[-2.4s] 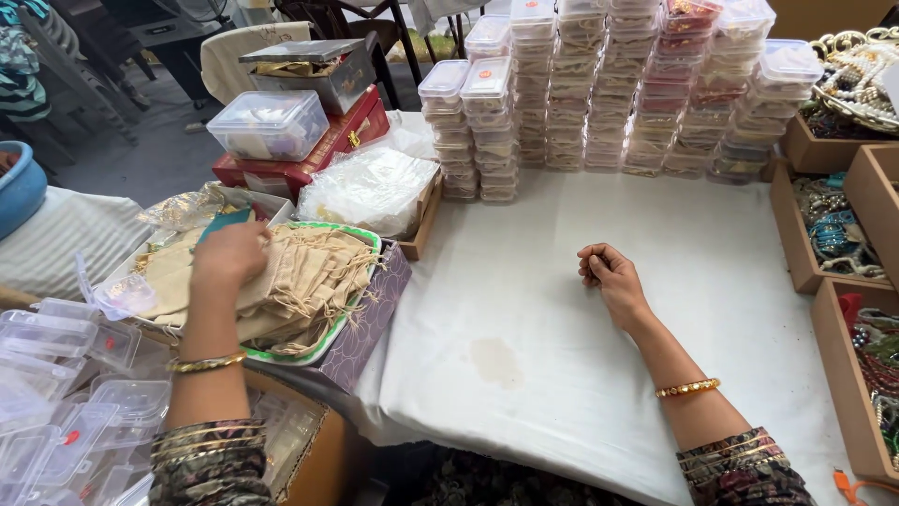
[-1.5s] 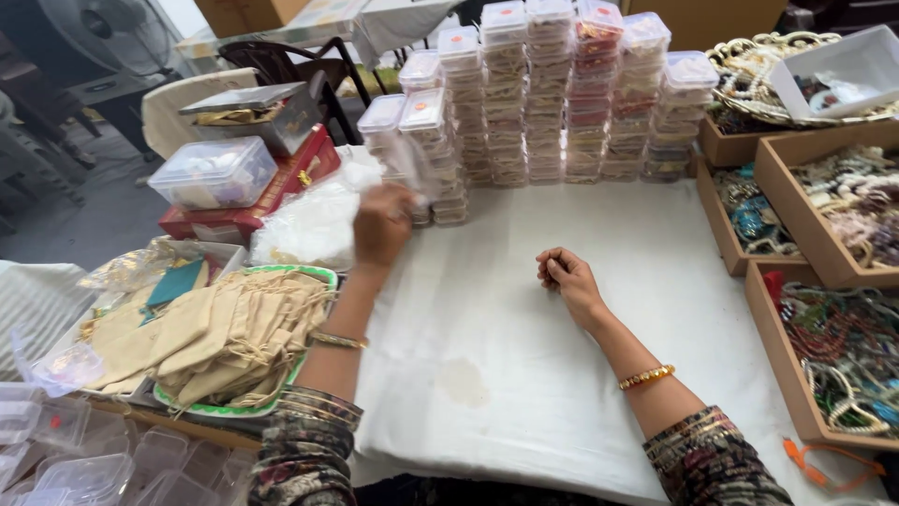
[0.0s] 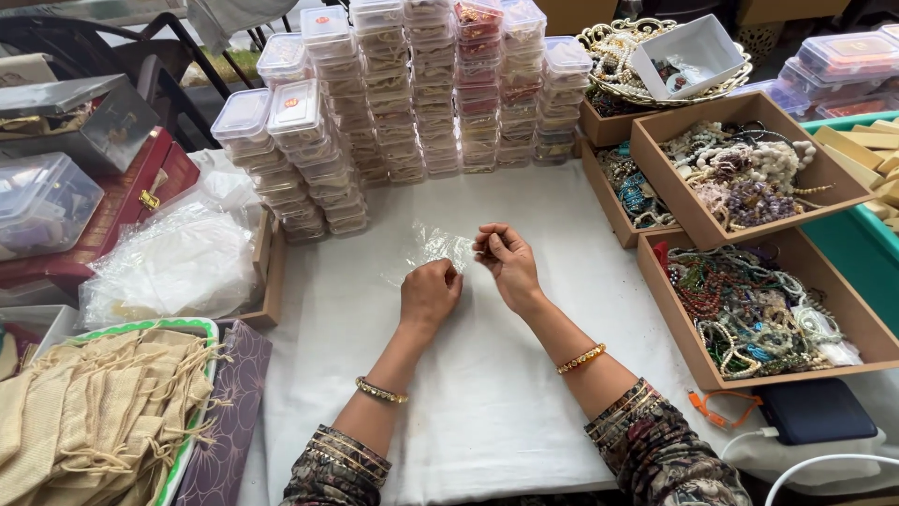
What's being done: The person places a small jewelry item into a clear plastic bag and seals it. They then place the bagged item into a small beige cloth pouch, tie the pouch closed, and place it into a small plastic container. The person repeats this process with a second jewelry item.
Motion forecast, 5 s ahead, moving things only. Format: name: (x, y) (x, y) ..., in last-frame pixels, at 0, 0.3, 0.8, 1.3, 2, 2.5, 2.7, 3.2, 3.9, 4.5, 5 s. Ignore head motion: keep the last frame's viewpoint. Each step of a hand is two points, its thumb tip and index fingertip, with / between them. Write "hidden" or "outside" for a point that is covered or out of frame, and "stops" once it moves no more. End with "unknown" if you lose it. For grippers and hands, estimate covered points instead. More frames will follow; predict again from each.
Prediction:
small clear plastic bag: (438, 247) (418, 245) (413, 274) (420, 260) (422, 260) (418, 265) (430, 261) (449, 270) (450, 265) stops
dark brown bead strand: (486, 250) (471, 265) (473, 267) (463, 277) (468, 268) (465, 268) (470, 265) (470, 276) (476, 276) (468, 272) (461, 279)
left hand: (460, 276)/(452, 280) (453, 269)/(448, 271) (459, 270)/(452, 274) (450, 260)/(443, 267) (468, 273)/(459, 274) (463, 263)/(459, 267) (468, 265)/(466, 270) (463, 265)/(459, 271) (464, 265)/(461, 269) (460, 259)/(462, 266) (453, 253)/(454, 264)
right hand: (493, 234)/(484, 230) (476, 246)/(463, 245) (475, 253)/(464, 253) (460, 280)/(456, 275) (475, 270)/(478, 248) (472, 266)/(466, 241) (469, 265)/(474, 243) (469, 275)/(479, 265) (481, 287)/(480, 265) (478, 263)/(467, 262) (493, 269)/(463, 255)

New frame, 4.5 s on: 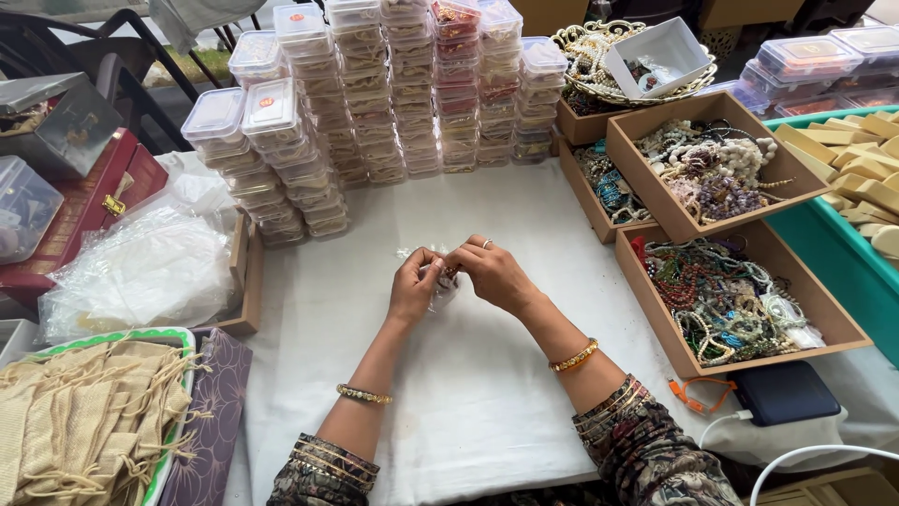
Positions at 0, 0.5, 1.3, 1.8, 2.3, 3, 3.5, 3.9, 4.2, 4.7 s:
small clear plastic bag: (433, 274) (436, 268) (434, 259) (445, 259) (431, 242) (427, 241) (422, 240) stops
left hand: (440, 260)/(442, 267) (432, 254)/(433, 265) (426, 252)/(428, 231) (422, 252)/(431, 251) (414, 245)/(424, 236) (416, 248)/(425, 253) (419, 249)/(430, 249) (444, 259)/(433, 240) (442, 261)/(442, 247) (442, 259)/(439, 252)
right hand: (458, 264)/(448, 263) (473, 269)/(443, 256) (449, 268)/(465, 212) (458, 247)/(455, 244) (450, 249)/(453, 246) (453, 256)/(457, 222) (452, 255)/(456, 250) (459, 252)/(458, 238) (459, 254)/(462, 241) (458, 255)/(462, 245)

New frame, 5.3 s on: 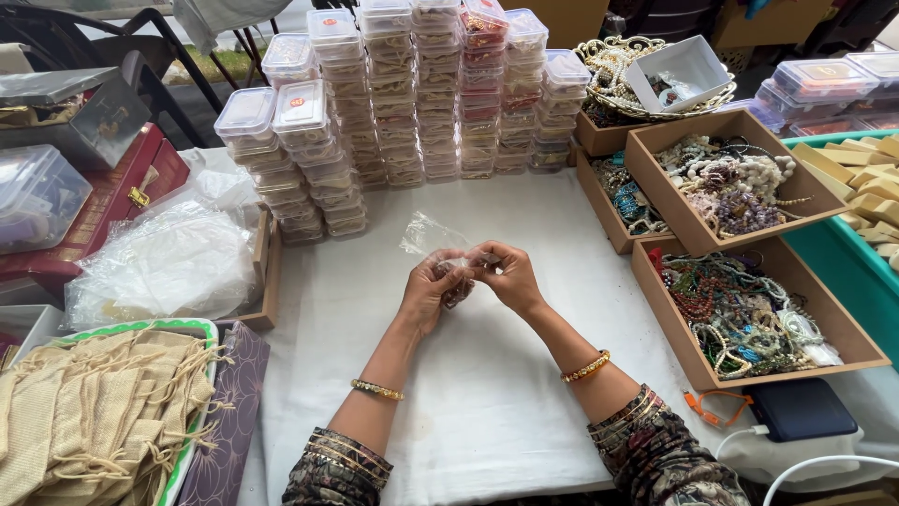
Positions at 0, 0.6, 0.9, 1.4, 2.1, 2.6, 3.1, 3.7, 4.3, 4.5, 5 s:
small clear plastic bag: (438, 246) (439, 247) (433, 250) (429, 248) (434, 248) (433, 247) (443, 252) (453, 249) (453, 245) (453, 243) (464, 272)
left hand: (464, 268)/(464, 253) (470, 280)/(462, 248) (466, 279)/(458, 246) (457, 268)/(450, 247) (459, 269)/(455, 249) (457, 267)/(451, 249) (465, 272)/(459, 249) (459, 269)/(452, 252) (441, 255)/(444, 257) (441, 256)/(442, 260) (442, 267)/(440, 263)
right hand: (463, 272)/(469, 262) (473, 266)/(475, 257) (467, 272)/(468, 258) (467, 276)/(464, 257) (463, 280)/(457, 256) (473, 261)/(471, 250) (474, 260)/(479, 259) (483, 254)/(487, 252) (475, 258)/(476, 255) (476, 257)/(477, 257) (490, 255)/(488, 255)

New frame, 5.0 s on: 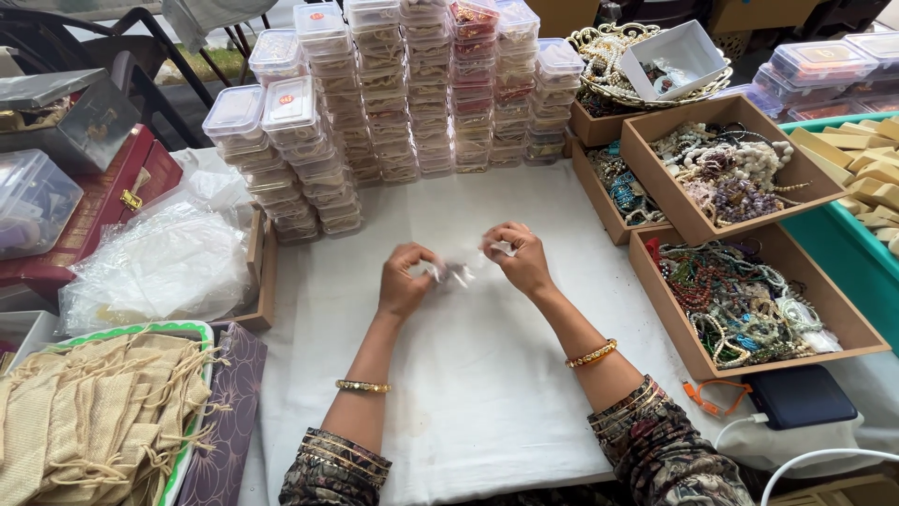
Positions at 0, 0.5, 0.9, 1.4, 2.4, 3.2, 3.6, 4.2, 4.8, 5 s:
small clear plastic bag: (459, 267) (479, 278) (474, 273) (474, 275) (457, 276) (453, 273) (470, 273) (469, 271) (467, 259) (468, 256)
dark brown bead strand: (454, 271) (458, 278) (456, 280) (456, 280) (446, 280) (443, 278) (456, 275) (468, 287) (461, 283) (463, 277)
left hand: (437, 263)/(435, 259) (457, 296)/(448, 294) (453, 288)/(438, 293) (448, 275)/(435, 281) (431, 265)/(436, 256) (431, 259)/(424, 254) (449, 277)/(449, 249) (473, 282)/(479, 272) (457, 258)/(467, 266) (459, 258)/(461, 248)
right hand: (485, 249)/(484, 250) (524, 276)/(502, 274) (500, 273)/(511, 274) (502, 277)/(513, 275) (465, 313)/(449, 301) (466, 313)/(451, 301) (486, 277)/(483, 233) (471, 246)/(475, 241) (465, 265)/(463, 239) (472, 256)/(473, 247)

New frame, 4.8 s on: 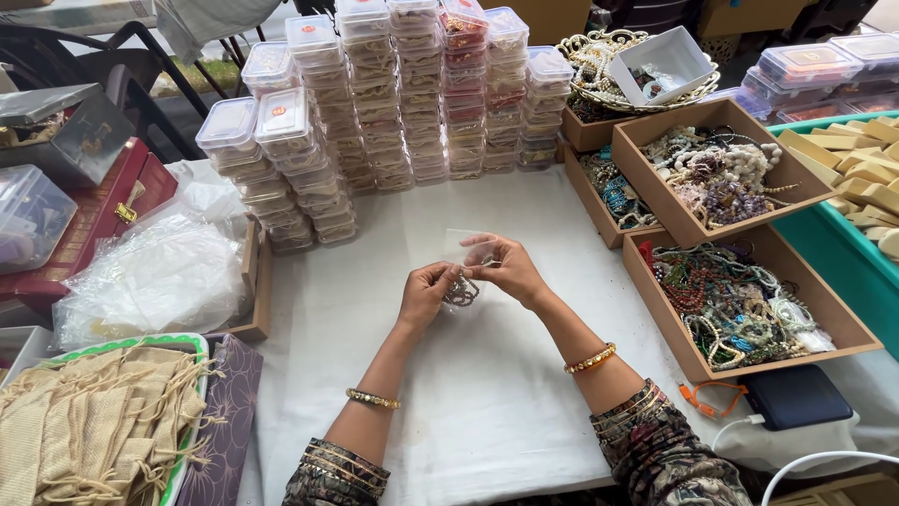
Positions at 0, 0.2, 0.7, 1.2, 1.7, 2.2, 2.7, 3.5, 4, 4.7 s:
small clear plastic bag: (466, 267) (468, 264) (477, 262) (473, 271) (469, 275) (451, 273) (442, 265) (452, 270) (446, 265) (424, 293)
dark brown bead strand: (461, 291) (463, 285) (473, 282) (473, 283) (468, 281) (454, 279) (442, 271) (452, 271) (445, 265) (424, 295)
left hand: (457, 266)/(467, 273) (458, 266)/(460, 256) (456, 278)/(471, 272) (456, 280)/(467, 268) (449, 276)/(458, 268) (435, 269)/(449, 264) (425, 259)/(434, 258) (444, 257)/(447, 253) (455, 259)/(441, 245) (413, 305)/(409, 247)
right hand: (464, 273)/(462, 247) (472, 263)/(473, 255) (480, 253)/(478, 242) (474, 259)/(473, 255) (478, 264)/(469, 258) (462, 275)/(457, 264) (460, 290)/(450, 260) (463, 270)/(458, 264) (455, 266)/(445, 254) (436, 286)/(420, 254)

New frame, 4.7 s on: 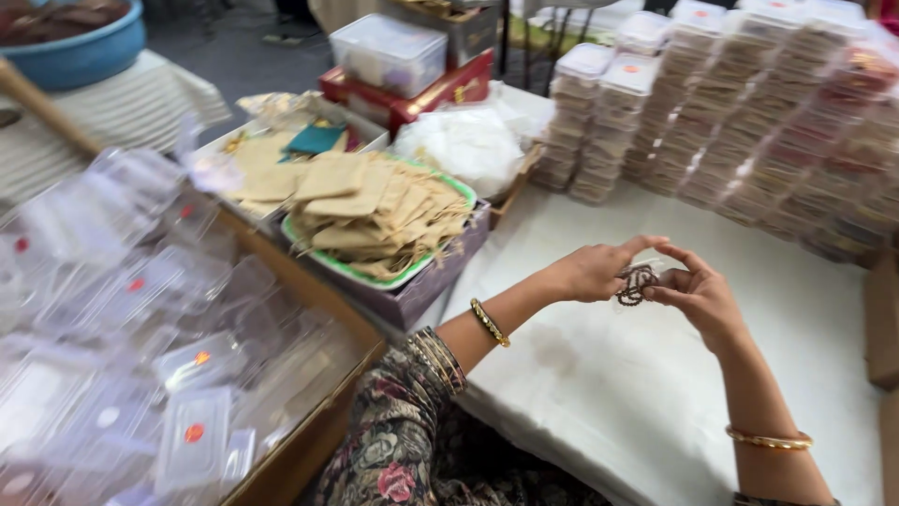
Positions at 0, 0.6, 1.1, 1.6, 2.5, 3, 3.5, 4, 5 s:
small clear plastic bag: (638, 284) (650, 286) (652, 292) (654, 296) (731, 302) (738, 294) (687, 321) (699, 323) (713, 302)
dark brown bead strand: (636, 285) (650, 286) (652, 292) (654, 296) (728, 300) (737, 294) (688, 322) (699, 323) (712, 301)
beige drawstring cloth pouch: (334, 174) (334, 174) (311, 173) (366, 150) (659, 270) (653, 263) (660, 260) (660, 271) (687, 266)
left hand: (624, 284)/(664, 236) (192, 237)/(182, 195) (272, 214)/(279, 174) (334, 151)/(331, 150) (662, 316)/(666, 291) (670, 313)/(665, 292) (663, 303)/(660, 295) (670, 298)/(688, 286) (686, 302)/(725, 271)
right hand: (650, 287)/(654, 253) (662, 292)/(663, 289) (660, 299)/(661, 294) (660, 301)/(660, 293) (739, 312)/(752, 298) (746, 302)/(761, 292) (703, 323)/(695, 310) (717, 325)/(710, 312) (719, 304)/(720, 300)

